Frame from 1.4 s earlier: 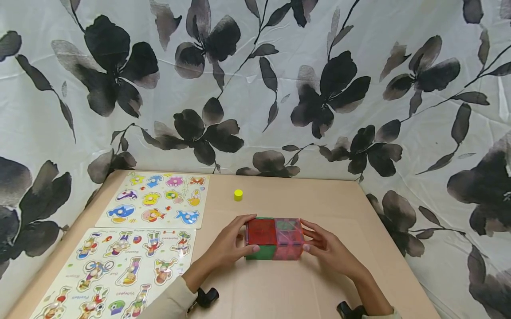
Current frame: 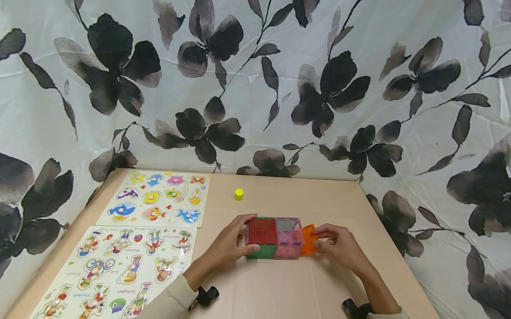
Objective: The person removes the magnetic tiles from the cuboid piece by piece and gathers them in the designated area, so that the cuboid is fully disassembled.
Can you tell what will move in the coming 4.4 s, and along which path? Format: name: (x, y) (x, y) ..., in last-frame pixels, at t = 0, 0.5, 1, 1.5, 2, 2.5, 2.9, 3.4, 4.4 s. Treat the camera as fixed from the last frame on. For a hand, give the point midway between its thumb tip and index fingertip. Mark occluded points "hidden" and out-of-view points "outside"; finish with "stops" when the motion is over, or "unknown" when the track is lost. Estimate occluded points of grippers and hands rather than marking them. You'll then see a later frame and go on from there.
orange square magnetic tile: (308, 239) (313, 226) (308, 203) (302, 198) stops
right hand: (312, 241) (322, 227) (316, 203) (311, 197) (311, 197) (309, 203) (305, 225) (297, 231) (303, 222)

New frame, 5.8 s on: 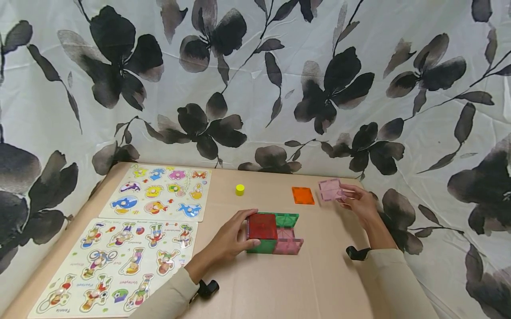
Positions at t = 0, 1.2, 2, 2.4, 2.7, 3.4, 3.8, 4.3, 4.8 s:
pink square magnetic tile: (289, 247) (289, 247) (289, 247) (288, 247) (288, 247) (288, 249) (298, 241) (322, 219) (342, 203)
right hand: (343, 193) (338, 199) (299, 237) (295, 245) (296, 246) (298, 249) (308, 239) (336, 217) (355, 202)

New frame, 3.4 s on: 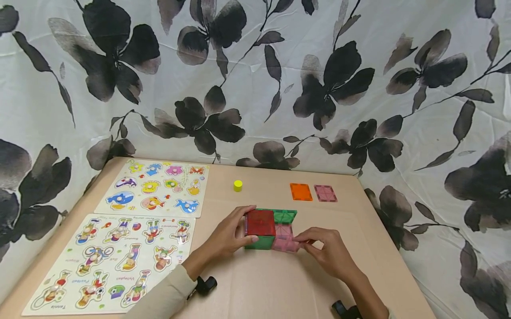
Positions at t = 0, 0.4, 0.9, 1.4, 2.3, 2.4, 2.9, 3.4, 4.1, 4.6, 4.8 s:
pink square magnetic tile: (287, 245) (296, 238) (321, 215) (340, 200) (351, 194) stops
green square magnetic tile: (284, 216) (284, 216) (284, 216) (284, 216) (284, 216) (284, 216) (284, 216) (284, 216) (283, 217) (291, 210) (301, 209)
right hand: (297, 245) (306, 236) (334, 214) (353, 199) (362, 194) (361, 196) (359, 199) (313, 208) (288, 214) (300, 206) (309, 203)

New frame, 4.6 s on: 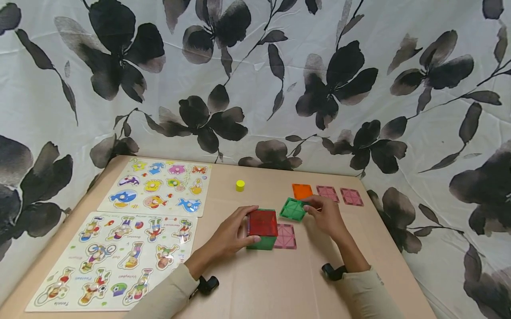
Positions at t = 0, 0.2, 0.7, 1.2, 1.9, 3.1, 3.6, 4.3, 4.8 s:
green square magnetic tile: (294, 209) (304, 209) (313, 213) stops
pink square magnetic tile: (285, 236) (285, 236) (285, 236) (285, 236) (285, 236) (300, 236) (329, 222) (339, 217) (335, 216)
right hand: (303, 206) (312, 203) (319, 204) (313, 204) (288, 232) (307, 229) (336, 214) (343, 207) (336, 204)

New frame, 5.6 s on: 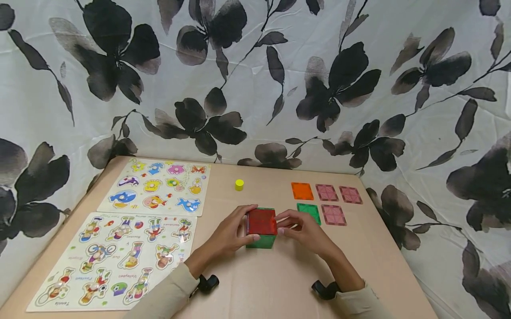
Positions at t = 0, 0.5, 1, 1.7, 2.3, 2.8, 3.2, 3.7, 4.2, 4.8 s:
red square magnetic tile: (263, 222) (262, 220) (266, 215) (306, 203) (343, 203) (362, 210) (362, 216) stops
right hand: (275, 227) (269, 225) (275, 218) (316, 209) (354, 208) (371, 213) (371, 218) (364, 213) (314, 218) (270, 244)

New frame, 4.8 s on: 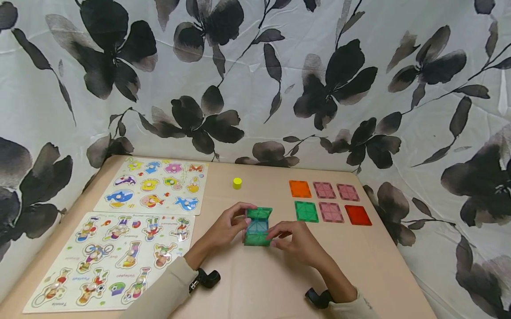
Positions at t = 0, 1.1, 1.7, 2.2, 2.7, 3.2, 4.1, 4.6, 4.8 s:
green square magnetic tile: (258, 239) (282, 239) (312, 238) (310, 238) stops
green square magnetic tile: (259, 214) (259, 214) (259, 214) (259, 214) (259, 214) (256, 213) (264, 203) (287, 205) (303, 210)
right hand: (269, 243) (292, 235) (319, 230) (318, 230) (281, 222) (264, 215) (272, 201) (297, 203) (313, 206)

